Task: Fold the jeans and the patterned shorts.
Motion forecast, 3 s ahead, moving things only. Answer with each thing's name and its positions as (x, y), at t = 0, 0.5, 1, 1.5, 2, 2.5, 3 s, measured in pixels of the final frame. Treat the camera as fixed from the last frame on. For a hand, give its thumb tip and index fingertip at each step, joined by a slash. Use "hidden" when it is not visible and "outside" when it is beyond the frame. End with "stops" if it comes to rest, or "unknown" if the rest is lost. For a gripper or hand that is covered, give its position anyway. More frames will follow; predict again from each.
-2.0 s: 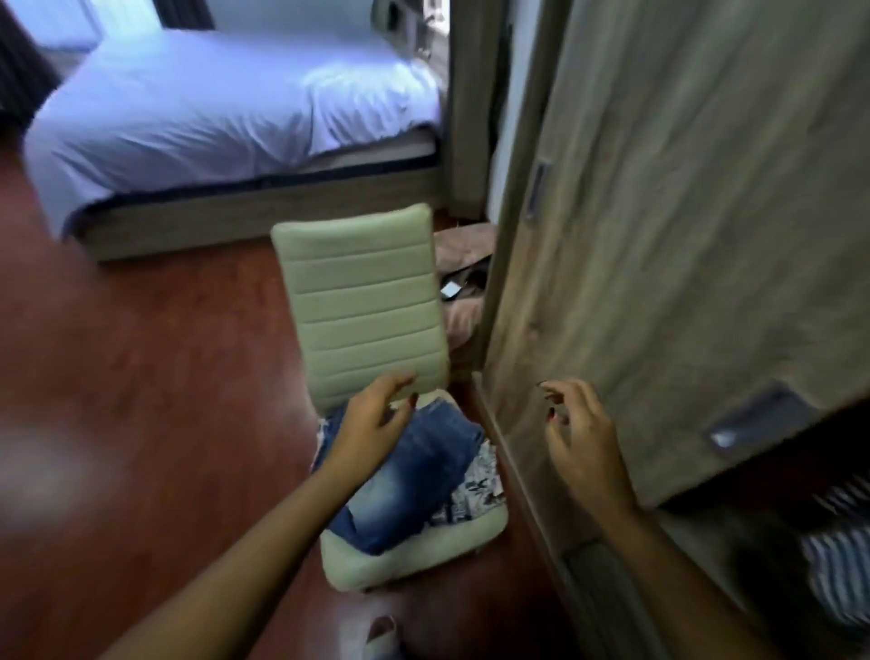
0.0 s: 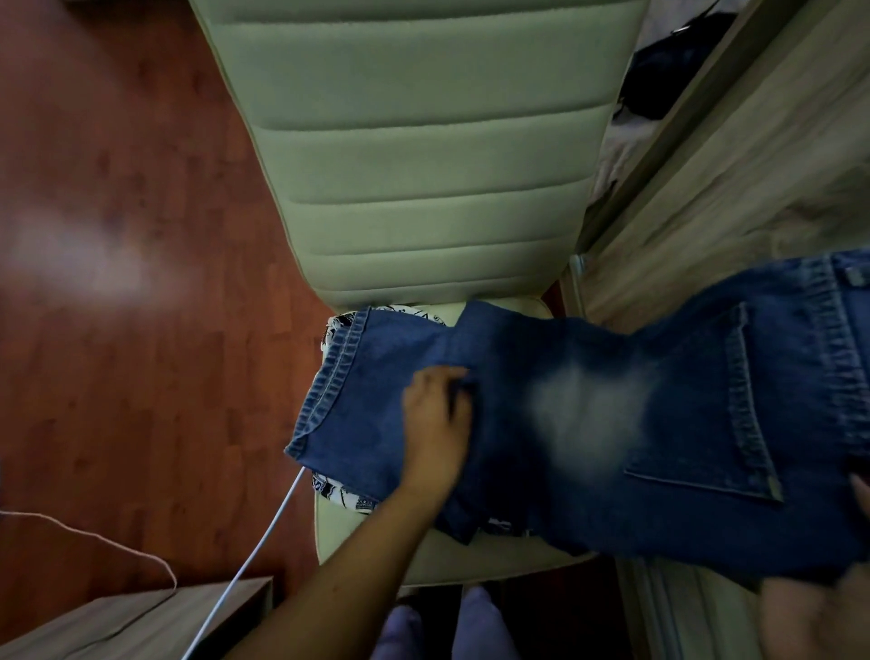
blue denim jeans: hidden (580, 421) (503, 410) (391, 402) (391, 400) (394, 414) (385, 427)
black and white patterned shorts: (347, 493) (347, 493) (347, 493) (347, 493) (347, 493) (347, 493) (545, 451)

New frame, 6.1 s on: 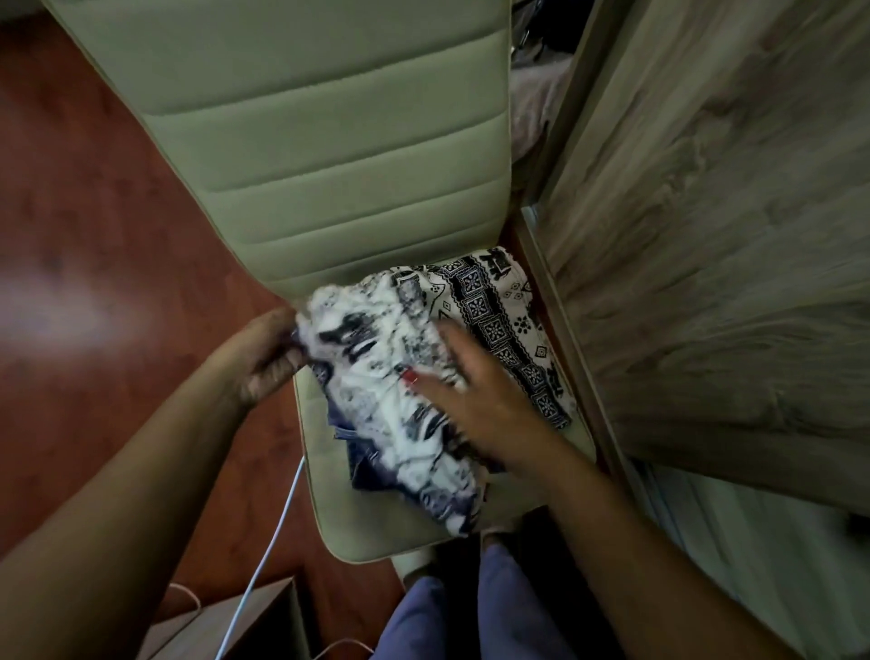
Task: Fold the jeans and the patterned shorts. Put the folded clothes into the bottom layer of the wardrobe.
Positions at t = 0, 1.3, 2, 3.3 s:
blue denim jeans: (370, 456) (370, 456) (437, 452) (516, 499)
black and white patterned shorts: (428, 381) (420, 365) (420, 372) (515, 483)
left hand: (308, 300)/(327, 297) (346, 336)/(331, 347) (388, 386)/(348, 346) (468, 444)/(463, 417)
right hand: (418, 360)/(429, 310) (488, 350)/(507, 331) (487, 361)/(512, 344) (602, 493)/(610, 452)

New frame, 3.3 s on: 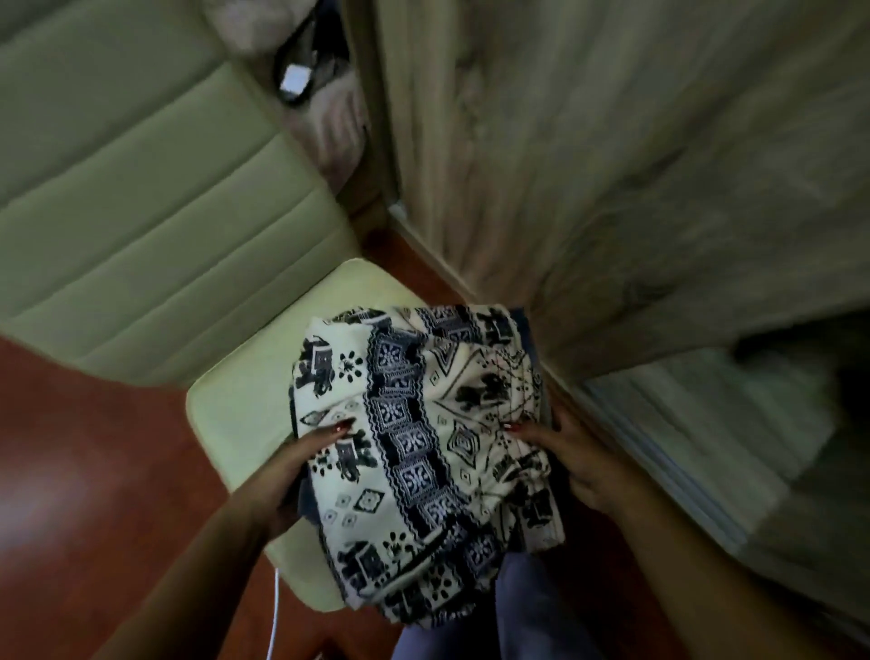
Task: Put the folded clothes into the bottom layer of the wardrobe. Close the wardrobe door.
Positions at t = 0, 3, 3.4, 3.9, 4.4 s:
blue denim jeans: (428, 469) hidden (686, 411) stops
black and white patterned shorts: (424, 456) (796, 401) outside stops
wooden sliding wardrobe door: (612, 177) (612, 177) (612, 177) outside hidden
left hand: (359, 441)/(364, 420) (658, 374)/(656, 349) (681, 429)/(693, 395) unknown
right hand: (505, 428)/(516, 389) (709, 388)/(707, 381) (785, 395)/(785, 368) outside outside

